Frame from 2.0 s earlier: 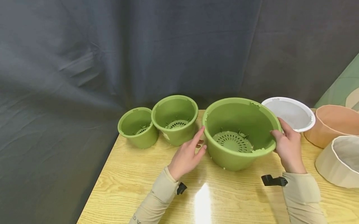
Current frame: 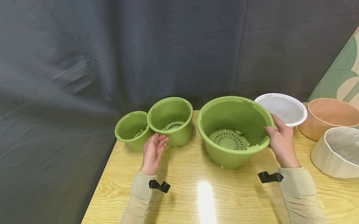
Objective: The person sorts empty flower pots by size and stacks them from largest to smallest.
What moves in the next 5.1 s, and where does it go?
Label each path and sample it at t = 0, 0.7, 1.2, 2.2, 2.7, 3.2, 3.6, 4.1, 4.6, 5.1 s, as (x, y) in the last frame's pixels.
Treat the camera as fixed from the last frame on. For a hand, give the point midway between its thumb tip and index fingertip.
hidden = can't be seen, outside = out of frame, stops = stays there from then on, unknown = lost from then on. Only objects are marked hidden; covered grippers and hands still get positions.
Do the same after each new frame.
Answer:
left hand: (162, 134) (163, 132) (165, 131) (165, 132) (165, 133) (163, 133) (162, 132) (159, 131) (158, 129) (157, 128)

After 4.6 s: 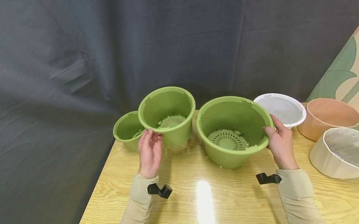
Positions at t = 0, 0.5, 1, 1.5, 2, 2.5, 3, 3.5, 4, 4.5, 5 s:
medium green flower pot: (168, 117) (168, 115) (170, 116) (169, 115) (168, 110) (165, 105) (170, 103) (182, 102) (197, 100) (211, 99) (221, 98)
left hand: (157, 129) (156, 128) (156, 128) (152, 129) (149, 127) (145, 125) (147, 124) (156, 121) (168, 118) (179, 115) (188, 113)

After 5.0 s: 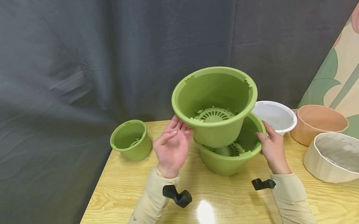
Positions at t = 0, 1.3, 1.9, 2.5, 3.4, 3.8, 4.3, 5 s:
medium green flower pot: (214, 106) (225, 118) (225, 122) (224, 125) (227, 129) stops
left hand: (183, 121) (195, 128) (197, 131) (197, 133) (200, 134) (200, 133) (203, 130) (203, 132)

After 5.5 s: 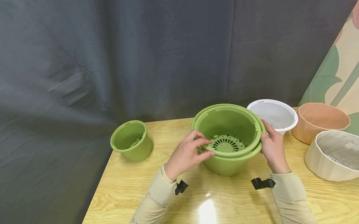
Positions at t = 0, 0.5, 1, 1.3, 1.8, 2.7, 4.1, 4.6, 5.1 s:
medium green flower pot: (227, 131) (227, 131) (228, 131) (228, 131) (228, 131) (227, 132) (227, 133) (225, 134) (220, 135)

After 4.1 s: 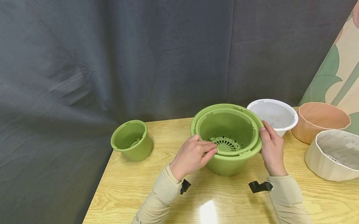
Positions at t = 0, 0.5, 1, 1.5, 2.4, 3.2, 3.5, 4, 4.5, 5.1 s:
large green flower pot: (227, 141) (225, 141) (221, 143) (215, 143) (212, 144) stops
medium green flower pot: (227, 133) (225, 134) (220, 135) (215, 136) stops
left hand: (222, 149) (220, 150) (217, 153) (211, 153) (206, 150) (194, 145) (184, 143) (154, 143) (136, 150) (131, 151)
right hand: (267, 123) (265, 124) (259, 124) (252, 123) stops

